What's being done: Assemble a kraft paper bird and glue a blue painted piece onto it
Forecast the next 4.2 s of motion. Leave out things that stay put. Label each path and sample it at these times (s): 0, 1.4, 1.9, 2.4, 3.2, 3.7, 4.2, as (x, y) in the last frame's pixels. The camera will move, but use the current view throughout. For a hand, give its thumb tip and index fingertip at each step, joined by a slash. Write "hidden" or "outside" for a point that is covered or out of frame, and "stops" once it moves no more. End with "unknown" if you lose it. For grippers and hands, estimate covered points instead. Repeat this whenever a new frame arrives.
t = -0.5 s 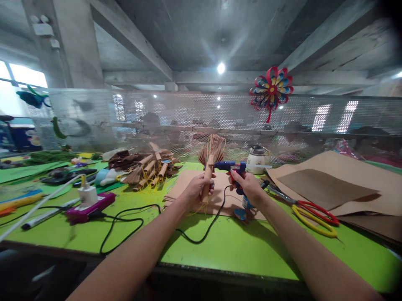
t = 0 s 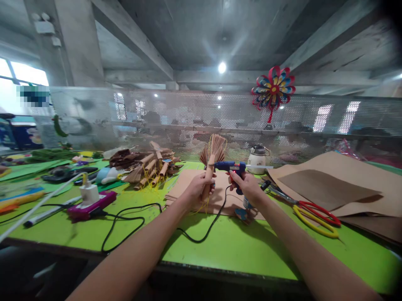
kraft paper bird: (210, 165) hidden (205, 162) (192, 156) (198, 154) (200, 159) (202, 163)
blue hot glue gun: (234, 168) (232, 170) (241, 166) (226, 168) (225, 177) stops
blue paint pot with brush: (248, 203) (248, 203) (248, 203) (248, 203) (248, 203) (248, 174) (248, 160)
right hand: (230, 172)/(230, 182) (227, 174)/(228, 184) (238, 167)/(234, 175) (221, 169)/(224, 165) (225, 199)/(219, 194) unknown

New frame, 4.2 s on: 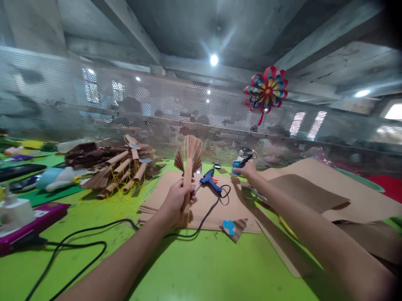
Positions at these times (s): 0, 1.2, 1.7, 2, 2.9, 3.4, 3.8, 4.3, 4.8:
kraft paper bird: (188, 169) hidden (203, 179) (203, 178) (203, 179) (209, 181) (213, 183) stops
blue painted paper piece: (229, 227) (230, 227) (230, 227) (230, 228) (231, 224) (230, 196) (216, 183) stops
blue paint pot with brush: (238, 166) (233, 176) (233, 176) (233, 176) (233, 176) (233, 176) hidden hidden hidden
right hand: (234, 168)/(237, 166) (237, 232)/(236, 228) (233, 239)/(232, 229) (232, 240)/(236, 232) (232, 234)/(232, 222) (229, 204)/(231, 193) (216, 189)/(220, 178) (217, 191)/(218, 177) (217, 192)/(217, 178)

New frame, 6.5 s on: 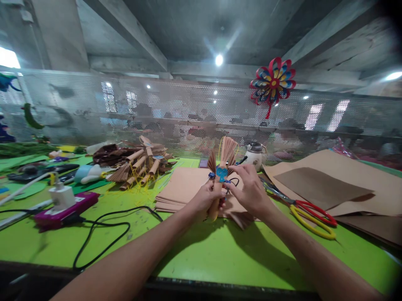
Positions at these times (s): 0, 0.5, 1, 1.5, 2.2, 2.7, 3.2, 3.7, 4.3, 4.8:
right hand: (229, 181)/(228, 168) (226, 183)/(226, 167) (225, 183)/(224, 167) (223, 183)/(223, 170) (223, 182)/(223, 170) (230, 179)/(228, 169) (225, 183)/(225, 170) (222, 187)/(220, 177) (223, 186)/(221, 175) (221, 186)/(221, 170)

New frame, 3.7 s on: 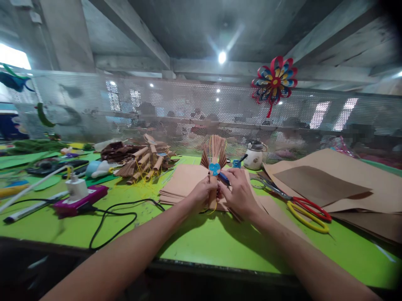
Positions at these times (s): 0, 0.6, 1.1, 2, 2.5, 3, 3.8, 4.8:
kraft paper bird: (214, 169) (215, 169) (219, 173) (219, 171) (222, 171) stops
blue painted paper piece: (214, 169) (215, 169) (219, 173) (219, 171) (223, 169) stops
right hand: (221, 182)/(219, 173) (221, 181)/(220, 171) (220, 181)/(220, 166) (227, 176)/(227, 179) (226, 177)/(226, 181) (227, 175)/(230, 181) stops

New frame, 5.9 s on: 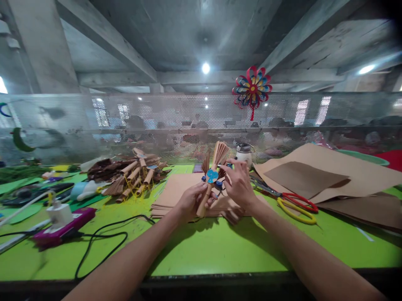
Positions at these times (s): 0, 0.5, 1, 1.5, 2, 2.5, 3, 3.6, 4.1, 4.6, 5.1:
kraft paper bird: (212, 176) (211, 177) (212, 178) (212, 177) (212, 177) (211, 175) (211, 175) (211, 175) (210, 175) (208, 172) (206, 169)
left hand: (208, 183)/(214, 188) (208, 183)/(212, 188) (209, 184)/(213, 190) (209, 183)/(213, 188) (209, 182)/(214, 186) (209, 182)/(213, 185) (208, 183)/(212, 185) (209, 183)/(213, 184) (209, 182)/(212, 183) (206, 180)/(210, 182) (205, 178)/(209, 180)
right hand: (228, 177)/(220, 168) (223, 180)/(222, 178) (220, 180)/(221, 180) (219, 179)/(221, 182) (219, 179)/(221, 185) (217, 181)/(216, 186) (216, 183)/(215, 187) (216, 186)/(212, 189) (216, 187)/(211, 188) (228, 172)/(226, 173) (230, 168)/(230, 174)

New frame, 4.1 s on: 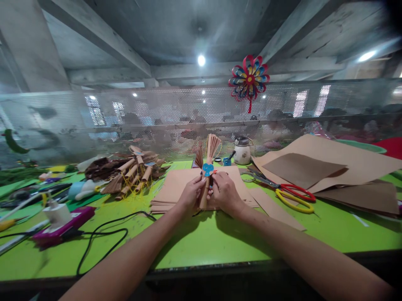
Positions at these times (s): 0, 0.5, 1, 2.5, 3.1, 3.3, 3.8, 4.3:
left hand: (207, 177)/(211, 178) (204, 175)/(208, 177) (203, 173)/(207, 175) (189, 168)/(188, 158) (193, 173)/(195, 169) (193, 172)/(195, 170) (197, 174)/(194, 173) (198, 175)/(195, 172)
right hand: (214, 181)/(209, 183) (226, 166)/(223, 167) (227, 162)/(227, 168) (205, 187)/(205, 187) (206, 188)/(207, 189) (206, 188)/(207, 189) (204, 189)/(205, 191) (202, 191)/(206, 193)

